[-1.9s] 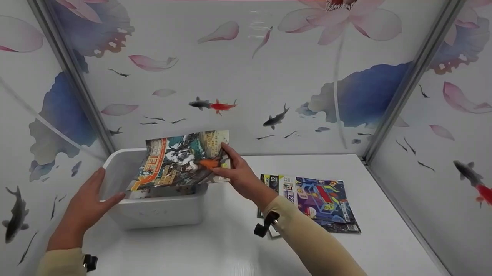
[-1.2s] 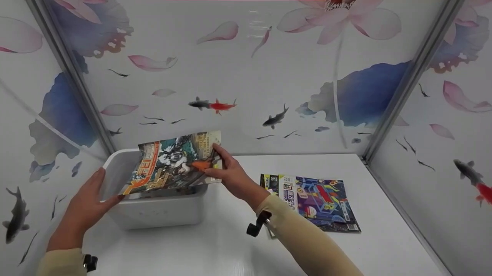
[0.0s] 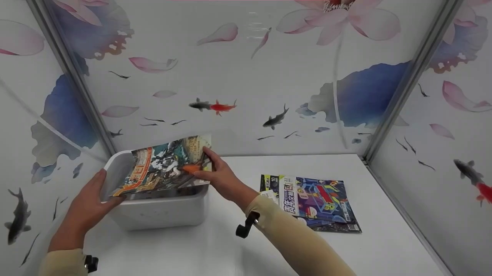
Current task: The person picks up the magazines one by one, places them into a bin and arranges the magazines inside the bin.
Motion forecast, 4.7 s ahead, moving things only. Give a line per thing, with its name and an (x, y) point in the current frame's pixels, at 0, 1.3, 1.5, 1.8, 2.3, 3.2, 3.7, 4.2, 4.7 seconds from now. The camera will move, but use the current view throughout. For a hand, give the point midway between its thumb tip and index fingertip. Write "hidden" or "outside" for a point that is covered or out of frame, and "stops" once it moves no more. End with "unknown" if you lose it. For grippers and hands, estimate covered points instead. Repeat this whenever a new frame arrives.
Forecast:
orange and teal illustrated magazine: (165, 166) (166, 169) (165, 169) (164, 170) (167, 188) stops
right hand: (203, 160) (195, 160) (193, 160) (190, 158) (199, 159) (262, 182) (306, 190) (333, 199) (348, 203)

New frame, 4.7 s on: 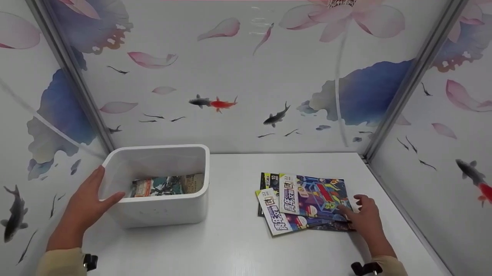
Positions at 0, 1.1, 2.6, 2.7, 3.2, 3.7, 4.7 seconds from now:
purple magazine with white title band: (314, 197) (316, 196) (320, 193) (321, 192) (322, 194) (319, 194) (315, 183)
right hand: (349, 201) (344, 200) (349, 190) (351, 189) (348, 190) (348, 190) (344, 185)

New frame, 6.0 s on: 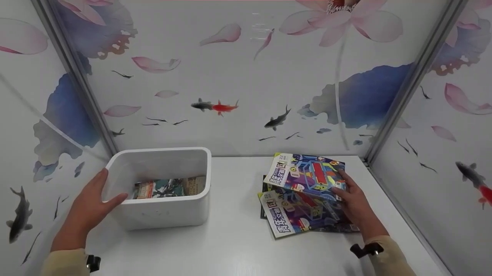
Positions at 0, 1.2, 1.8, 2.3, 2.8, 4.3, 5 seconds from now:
purple magazine with white title band: (307, 176) (292, 167) (282, 163) (275, 160) (265, 156) (238, 155) (219, 157)
right hand: (339, 177) (324, 169) (316, 165) (310, 161) (300, 157) (274, 154) (254, 154)

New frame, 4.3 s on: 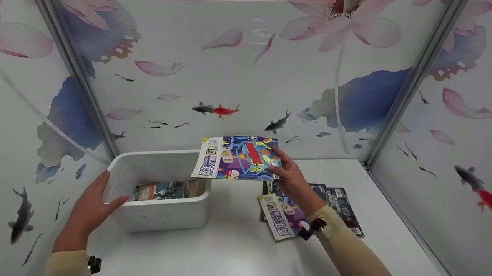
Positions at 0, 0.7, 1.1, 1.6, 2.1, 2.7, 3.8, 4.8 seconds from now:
purple magazine with white title band: (238, 158) (220, 160) (210, 162) (197, 164) (186, 166) (173, 169) (161, 172) (171, 191)
right hand: (274, 156) (255, 156) (245, 158) (232, 158) (221, 158) (205, 159) (189, 160) (181, 165)

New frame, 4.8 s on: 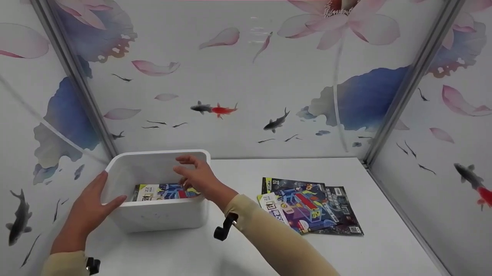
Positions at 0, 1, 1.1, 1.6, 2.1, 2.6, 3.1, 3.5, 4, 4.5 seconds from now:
right hand: (179, 165) (224, 178) (234, 181) (276, 189) (308, 196) (327, 201) (334, 202) (328, 204) (324, 204) (322, 203)

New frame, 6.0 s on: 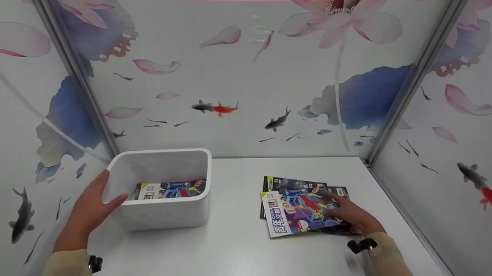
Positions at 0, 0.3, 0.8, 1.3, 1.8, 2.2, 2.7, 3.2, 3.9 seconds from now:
purple magazine with white title band: (301, 211) (301, 211) (300, 210) (302, 202) (302, 194) (303, 187) (303, 182) (303, 176) (300, 169)
right hand: (324, 202) (324, 203) (325, 200) (328, 196) (331, 192) (333, 187) (334, 183) (334, 179) (331, 171)

